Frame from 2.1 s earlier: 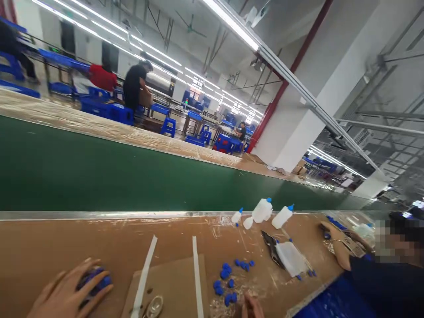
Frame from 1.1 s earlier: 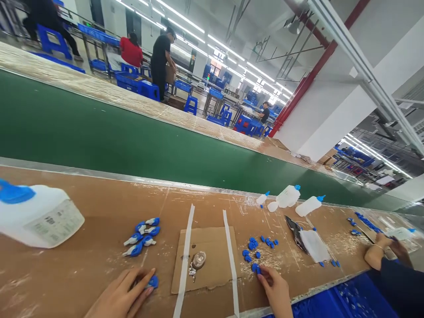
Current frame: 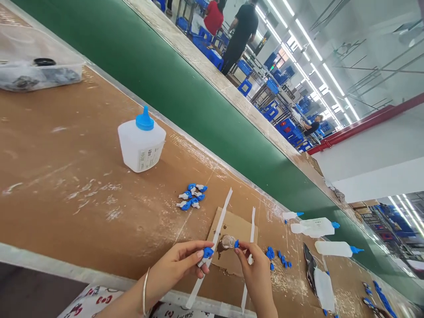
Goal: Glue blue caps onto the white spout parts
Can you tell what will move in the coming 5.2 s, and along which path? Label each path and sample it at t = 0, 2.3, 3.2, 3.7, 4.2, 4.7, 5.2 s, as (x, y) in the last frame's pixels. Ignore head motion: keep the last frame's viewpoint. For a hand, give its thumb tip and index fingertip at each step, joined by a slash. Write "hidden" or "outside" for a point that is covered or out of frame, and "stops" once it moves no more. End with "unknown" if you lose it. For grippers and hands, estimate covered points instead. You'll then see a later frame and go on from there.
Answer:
blue and white spout part: (206, 254) (232, 191) stops
blue and white spout part: (195, 203) (191, 202) (210, 232) (228, 259) (233, 263) (235, 224) (236, 197)
small blue cap: hidden (264, 272) (233, 243) (240, 267) (231, 263) hidden hidden
small blue cap: hidden hidden hidden hidden hidden (257, 261) (257, 270)
left hand: (206, 253)/(215, 247) (196, 203)/(194, 198) (191, 224)/(196, 226) (232, 251)/(232, 259) (240, 264)/(236, 265) (229, 208)/(231, 203) (190, 214)/(189, 209)
right hand: (237, 246)/(234, 247) (262, 275)/(261, 272) (236, 248)/(231, 247) (239, 274)/(238, 265) (237, 276)/(236, 266) (261, 266)/(257, 263) (259, 273)/(259, 274)

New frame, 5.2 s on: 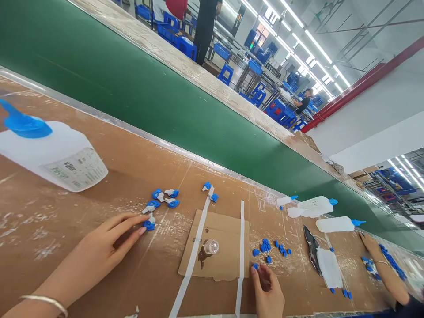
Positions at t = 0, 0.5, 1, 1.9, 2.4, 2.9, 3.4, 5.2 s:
blue and white spout part: (150, 223) (158, 225) (178, 260) (206, 257) (211, 222) (216, 193) stops
blue and white spout part: (151, 207) (151, 207) (151, 207) (151, 207) (151, 207) (154, 203) (153, 211) (202, 234)
small blue cap: (255, 266) (256, 266) (216, 246) (210, 255) hidden hidden hidden hidden
small blue cap: hidden hidden hidden hidden hidden (260, 262) (258, 263) (204, 232)
left hand: (145, 229)/(152, 221) (144, 227)/(161, 225) (175, 265)/(190, 256) (215, 253)/(217, 258) (210, 207)/(218, 195) (159, 203)/(157, 196) (156, 212)/(157, 212) (205, 234)/(210, 235)
right hand: (256, 270)/(258, 268) (256, 270)/(256, 266) (216, 249)/(217, 250) (233, 273)/(233, 258) (256, 254)/(254, 252) (262, 264)/(258, 257) (260, 265)/(257, 262) (255, 269)/(254, 262)

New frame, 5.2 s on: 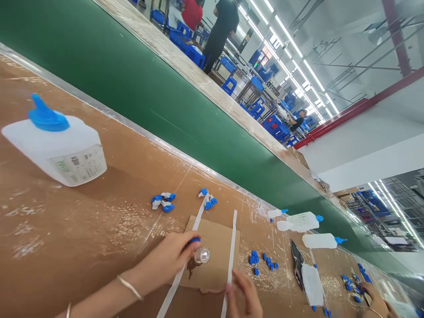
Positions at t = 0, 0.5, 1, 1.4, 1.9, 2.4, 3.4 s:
blue and white spout part: (193, 240) (208, 196) (208, 192) stops
blue and white spout part: (167, 207) (167, 207) (166, 214) (167, 229) (202, 270) (202, 268) (208, 200)
small blue cap: hidden hidden (221, 265) (209, 255) (215, 268) (203, 266) hidden
left hand: (198, 240)/(202, 242) (199, 201)/(205, 196) (163, 213)/(164, 216) (163, 231)/(176, 225) (204, 259)/(214, 265) (207, 269)/(207, 272) (171, 192)/(173, 190)

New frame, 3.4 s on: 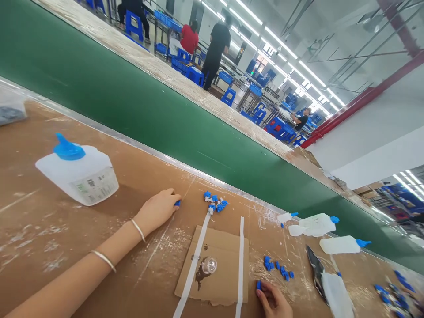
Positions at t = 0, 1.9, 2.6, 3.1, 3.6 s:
blue and white spout part: hidden (198, 253) (202, 208) stops
blue and white spout part: (177, 203) (177, 203) (161, 209) (150, 214) (156, 228)
small blue cap: (258, 284) (200, 250) hidden hidden hidden
small blue cap: hidden hidden (266, 282) (266, 278) (228, 275)
left hand: (174, 204)/(177, 201) (202, 253)/(206, 253) unknown

